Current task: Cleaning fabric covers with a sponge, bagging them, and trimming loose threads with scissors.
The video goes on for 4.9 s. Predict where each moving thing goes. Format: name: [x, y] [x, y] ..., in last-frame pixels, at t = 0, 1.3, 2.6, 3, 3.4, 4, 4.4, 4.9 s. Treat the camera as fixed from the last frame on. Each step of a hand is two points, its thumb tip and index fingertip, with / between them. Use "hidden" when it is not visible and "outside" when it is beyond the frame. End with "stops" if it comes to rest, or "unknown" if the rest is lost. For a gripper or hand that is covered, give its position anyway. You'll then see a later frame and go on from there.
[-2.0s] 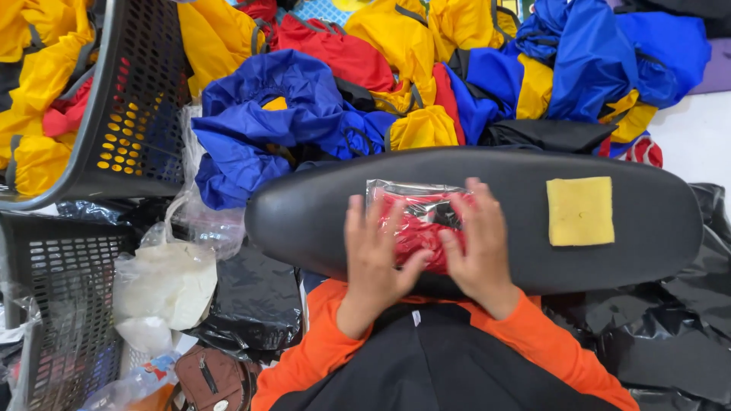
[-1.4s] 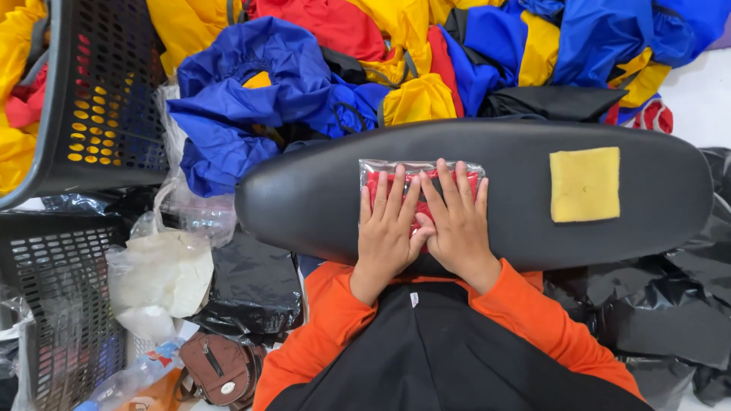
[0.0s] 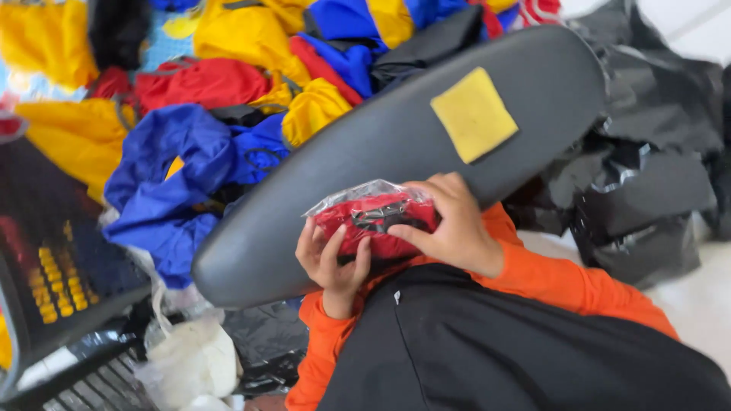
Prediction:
red fabric cover in clear plastic bag: [372, 221] [350, 210] [361, 175] [367, 173] [367, 173] stops
black plastic mailer bag: [270, 340] [258, 337] [263, 255] [268, 247] [266, 244] [284, 238] [283, 231] [290, 228]
left hand: [367, 237]/[339, 228] [290, 297]/[278, 297] [324, 238]/[299, 213] [343, 277]/[312, 238] [311, 235]/[293, 220] [313, 225]/[310, 190] [307, 198]/[307, 203] [309, 196]/[309, 193]
right hand: [391, 231]/[402, 186] [364, 228]/[362, 189] [379, 194]/[385, 155] [390, 187]/[399, 151] [392, 186]/[402, 149] stops

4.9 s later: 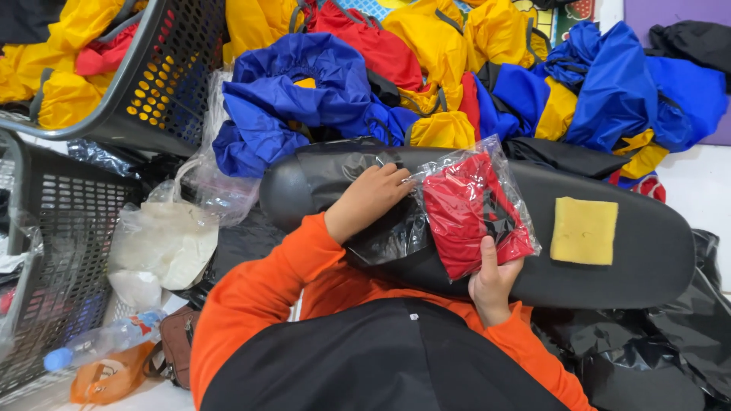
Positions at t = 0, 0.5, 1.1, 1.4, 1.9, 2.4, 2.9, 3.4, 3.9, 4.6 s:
red fabric cover in clear plastic bag: [475, 210] [478, 210] [557, 228] [521, 250] [480, 259] [476, 250] [468, 247] [449, 249] [429, 250] [411, 264]
black plastic mailer bag: [371, 200] [394, 119] [368, 197] [363, 195] [359, 191] [359, 189] [369, 177] [376, 175] [382, 193] [353, 206]
left hand: [406, 188]/[407, 187] [353, 122]/[361, 125] [399, 271]/[389, 250] [407, 231]/[400, 226] [414, 231]/[407, 223] [412, 227]/[409, 230] [419, 225]/[415, 226] [410, 231]/[408, 217] [400, 265]/[399, 265] [403, 297]/[396, 304]
right hand: [485, 235]/[510, 215] [489, 236]/[509, 218] [576, 261]/[619, 245] [542, 263]/[580, 230] [499, 262]/[506, 224] [495, 254]/[511, 217] [481, 249]/[503, 220] [469, 252]/[489, 219] [460, 258]/[474, 227] [417, 265]/[442, 219]

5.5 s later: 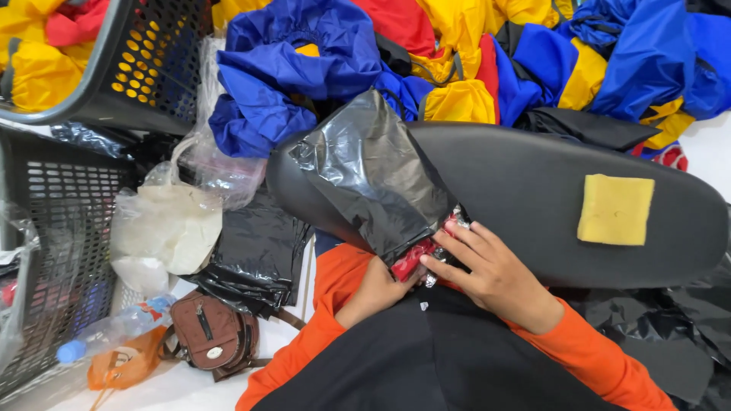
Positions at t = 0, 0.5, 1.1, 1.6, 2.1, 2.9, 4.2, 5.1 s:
black plastic mailer bag: [372, 180] [374, 185] [372, 193] [389, 199] [388, 197] [490, 172] [462, 214] [465, 206]
left hand: [424, 270]/[421, 267] [423, 272]/[422, 269] [420, 289]/[413, 266] [400, 313]/[383, 309] [376, 253]/[405, 252] [415, 173]/[429, 157] [426, 239]/[431, 225] [490, 249]/[501, 204]
right hand: [449, 268]/[423, 256] [414, 241]/[419, 248] [410, 250]/[406, 250] [424, 274]/[405, 266] [453, 234]/[432, 250] [606, 196]/[595, 208] [496, 268]/[489, 259] [508, 214]/[523, 190]

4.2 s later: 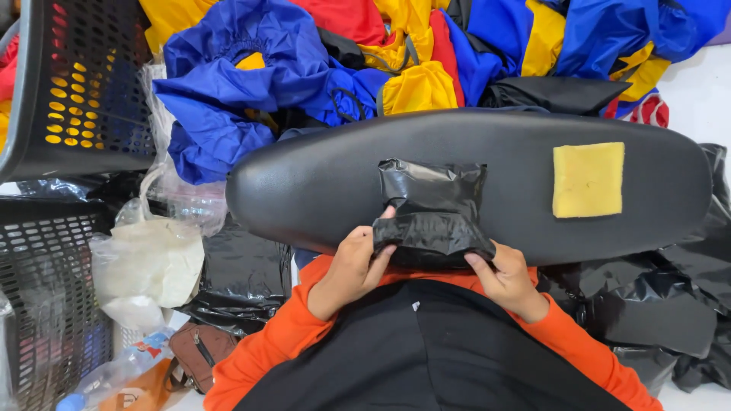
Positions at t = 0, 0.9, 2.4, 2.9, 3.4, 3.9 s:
black plastic mailer bag: [432, 211] [428, 207] [422, 200] [426, 201] [428, 215] [434, 209]
left hand: [394, 246]/[397, 231] [458, 248]/[461, 202] [422, 214]/[427, 178] [425, 218]/[417, 170] [402, 214]/[381, 168] [386, 234]/[366, 177]
right hand: [478, 259]/[469, 251] [474, 207]/[484, 181] [432, 220]/[430, 180] [433, 215]/[470, 165] [453, 223]/[502, 162] [414, 270]/[405, 251]

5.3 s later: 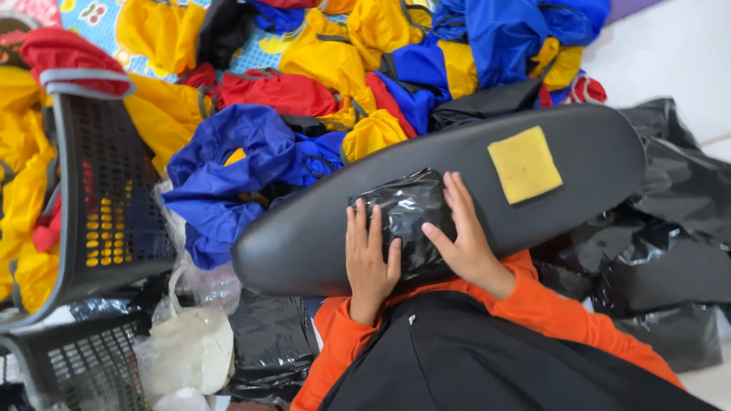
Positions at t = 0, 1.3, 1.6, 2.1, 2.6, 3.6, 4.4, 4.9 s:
blue fabric cover with dark elastic trim: [505, 40] [505, 40] [505, 40] [485, 22] [417, 25] [412, 51] [391, 41] [392, 50]
left hand: [398, 239]/[378, 207] [406, 250]/[396, 219] [361, 176]/[342, 144] [391, 169]/[386, 148] [343, 119]/[351, 108] [258, 113]/[239, 95] [244, 122]/[283, 102] [284, 136]/[307, 119]
right hand: [427, 227]/[446, 177] [596, 168]/[624, 122] [439, 131]/[429, 88] [463, 34]/[477, 9] [414, 58]/[410, 54] [472, 15]/[472, 19] [515, 9]/[539, 54] outside

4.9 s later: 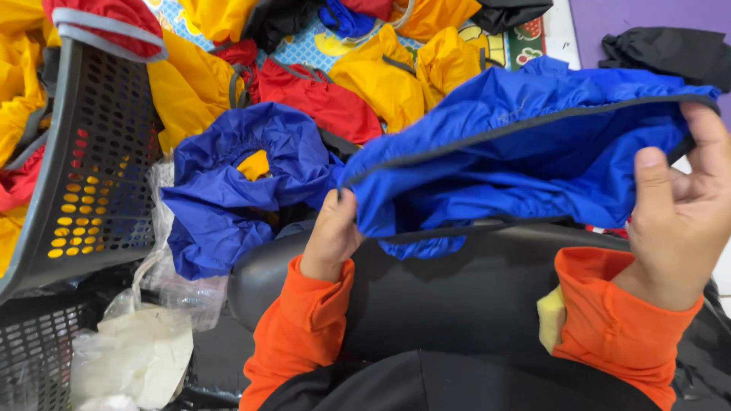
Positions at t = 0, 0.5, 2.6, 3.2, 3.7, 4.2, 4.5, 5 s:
blue fabric cover with dark elastic trim: [520, 154] [523, 164] [430, 214] [388, 184] [453, 206] [482, 219] [411, 173] [452, 198]
left hand: [354, 194]/[380, 175] [396, 227]/[395, 208] [402, 230]/[398, 196] [361, 197]/[331, 175] [501, 299]/[511, 182] [441, 275]/[428, 257] [326, 126]/[335, 115] [394, 160]/[407, 110]
right hand: [652, 146]/[687, 103] [551, 257]/[589, 194] [697, 159]/[700, 223] [467, 237]/[468, 230] [536, 223]/[521, 251] [601, 234]/[581, 261] [538, 258]/[491, 228] [487, 220]/[482, 213]

